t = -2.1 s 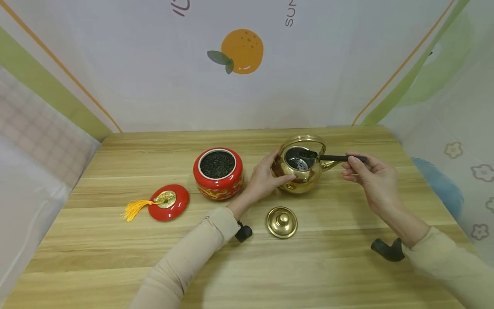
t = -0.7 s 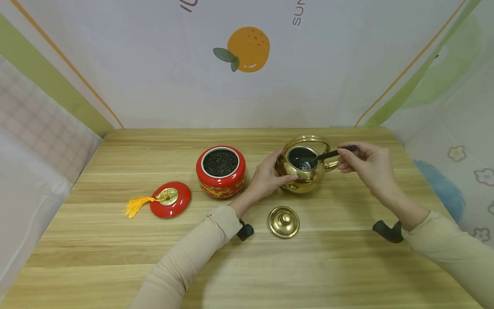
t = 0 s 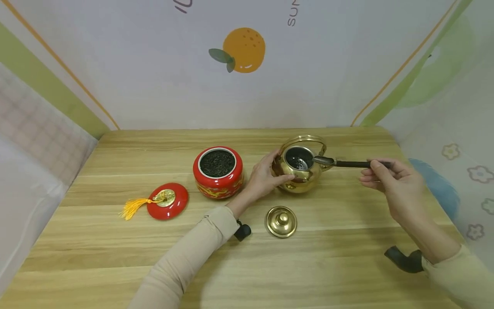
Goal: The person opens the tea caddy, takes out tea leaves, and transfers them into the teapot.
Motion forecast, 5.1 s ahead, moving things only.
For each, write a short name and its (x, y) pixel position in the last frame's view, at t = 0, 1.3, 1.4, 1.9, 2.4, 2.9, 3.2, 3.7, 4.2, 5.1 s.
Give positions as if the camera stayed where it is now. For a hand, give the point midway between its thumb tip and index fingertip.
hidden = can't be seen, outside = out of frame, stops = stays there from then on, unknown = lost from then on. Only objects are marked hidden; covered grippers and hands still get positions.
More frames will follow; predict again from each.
dark wooden tea scoop: (352, 164) (365, 181) (364, 181) (358, 185) stops
right hand: (367, 162) (375, 184) (374, 186) (368, 195) (363, 201) (361, 202) (362, 198) (335, 191) (296, 209) (279, 221)

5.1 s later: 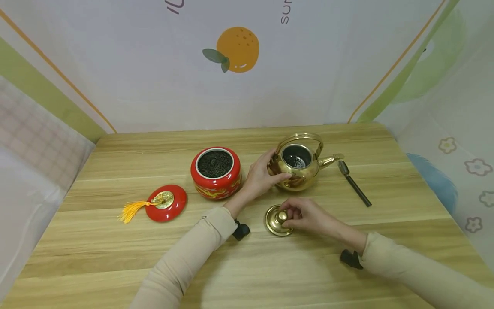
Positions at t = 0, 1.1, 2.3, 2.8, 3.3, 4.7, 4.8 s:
gold teapot lid: (279, 220) (299, 206) (296, 156) stops
right hand: (278, 220) (299, 204) (297, 154) stops

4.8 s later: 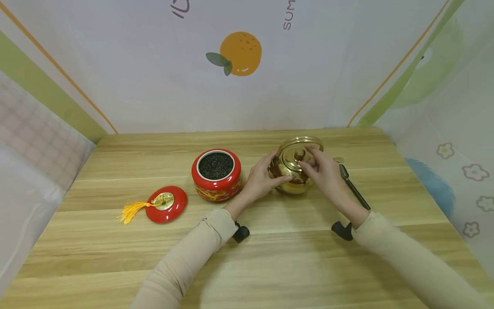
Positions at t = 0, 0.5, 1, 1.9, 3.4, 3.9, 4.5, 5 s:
red tea caddy lid with yellow tassel: (166, 204) (166, 204) (166, 204) (166, 204) (167, 205) (167, 204) (173, 174) (203, 162)
left hand: (282, 163) (274, 172) (238, 187) (160, 191) (159, 201) (158, 201) (164, 170) (196, 156)
right hand: (299, 155) (283, 166) (258, 163) (233, 165) (225, 166) stops

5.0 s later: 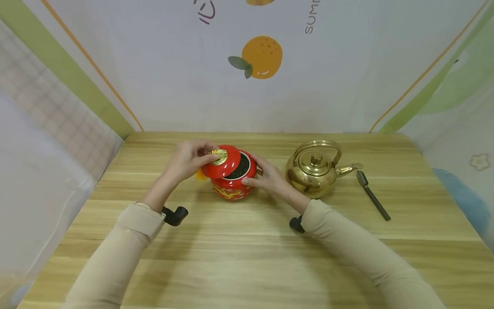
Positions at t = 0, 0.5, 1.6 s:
red tea caddy lid with yellow tassel: (220, 161) (229, 163) (233, 165)
left hand: (214, 155) (224, 156) (229, 158)

